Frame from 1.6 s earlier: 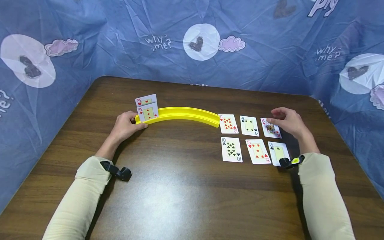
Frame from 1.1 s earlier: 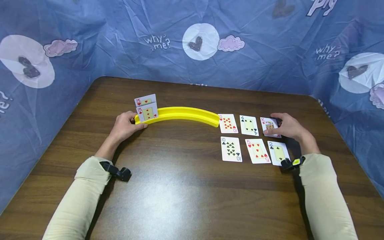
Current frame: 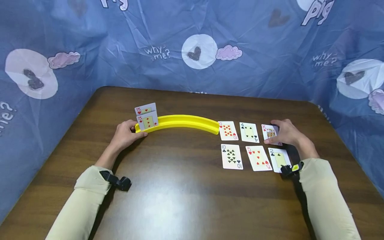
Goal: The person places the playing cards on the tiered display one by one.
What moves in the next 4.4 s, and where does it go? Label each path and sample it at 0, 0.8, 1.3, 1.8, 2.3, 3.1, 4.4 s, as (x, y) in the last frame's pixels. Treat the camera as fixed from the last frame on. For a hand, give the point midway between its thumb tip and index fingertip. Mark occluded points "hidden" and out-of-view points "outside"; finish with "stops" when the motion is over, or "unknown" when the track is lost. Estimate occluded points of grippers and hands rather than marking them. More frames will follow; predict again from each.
king of diamonds card: (271, 135) (274, 135) (273, 135) (272, 130) (265, 117) (231, 102) (186, 99)
right hand: (262, 131) (263, 132) (266, 128) (269, 120) (262, 109) (231, 96) (186, 93)

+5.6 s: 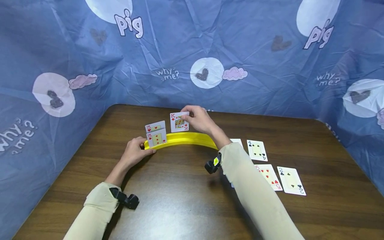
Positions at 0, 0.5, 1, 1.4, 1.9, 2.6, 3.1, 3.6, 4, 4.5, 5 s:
right hand: (180, 116) (178, 119) (179, 123) (180, 123) (198, 120) (254, 127) (272, 138) (282, 149) (284, 157) (284, 171) (282, 174)

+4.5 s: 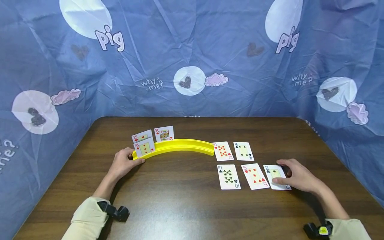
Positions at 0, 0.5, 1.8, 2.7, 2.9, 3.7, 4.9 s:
two of clubs card: (277, 177) (276, 176) (274, 175) (276, 177) (276, 177) (281, 175) (260, 138)
right hand: (269, 168) (266, 172) (265, 174) (267, 173) (267, 173) (276, 164) (258, 131)

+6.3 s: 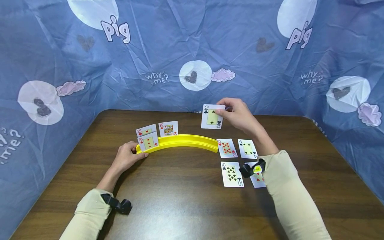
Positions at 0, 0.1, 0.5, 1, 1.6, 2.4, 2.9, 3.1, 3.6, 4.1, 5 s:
two of clubs card: (212, 117) (209, 116) (193, 117) (177, 124) (173, 131) (171, 135) stops
right hand: (213, 111) (208, 111) (193, 112) (178, 119) (174, 125) (171, 130) (171, 132) (171, 131) (172, 129) (178, 124) (211, 119)

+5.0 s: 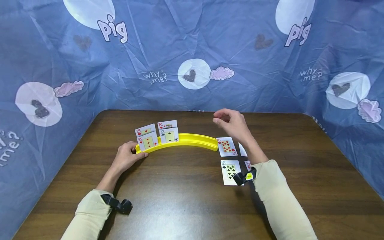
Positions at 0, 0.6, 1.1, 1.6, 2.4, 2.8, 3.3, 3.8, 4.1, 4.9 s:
right hand: (210, 118) (229, 119) (240, 127) (242, 135) (241, 143) stops

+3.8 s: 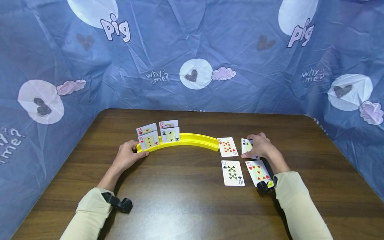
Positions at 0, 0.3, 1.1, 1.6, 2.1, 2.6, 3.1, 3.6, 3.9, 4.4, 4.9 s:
four of spades card: (248, 147) (248, 148) (249, 147) (248, 147) (248, 147) (247, 146) (247, 145) (248, 145) (249, 145) (251, 142) (251, 136)
right hand: (240, 145) (241, 146) (241, 145) (241, 144) (242, 144) (242, 144) (242, 144) (242, 144) (243, 142) (250, 133) (252, 128)

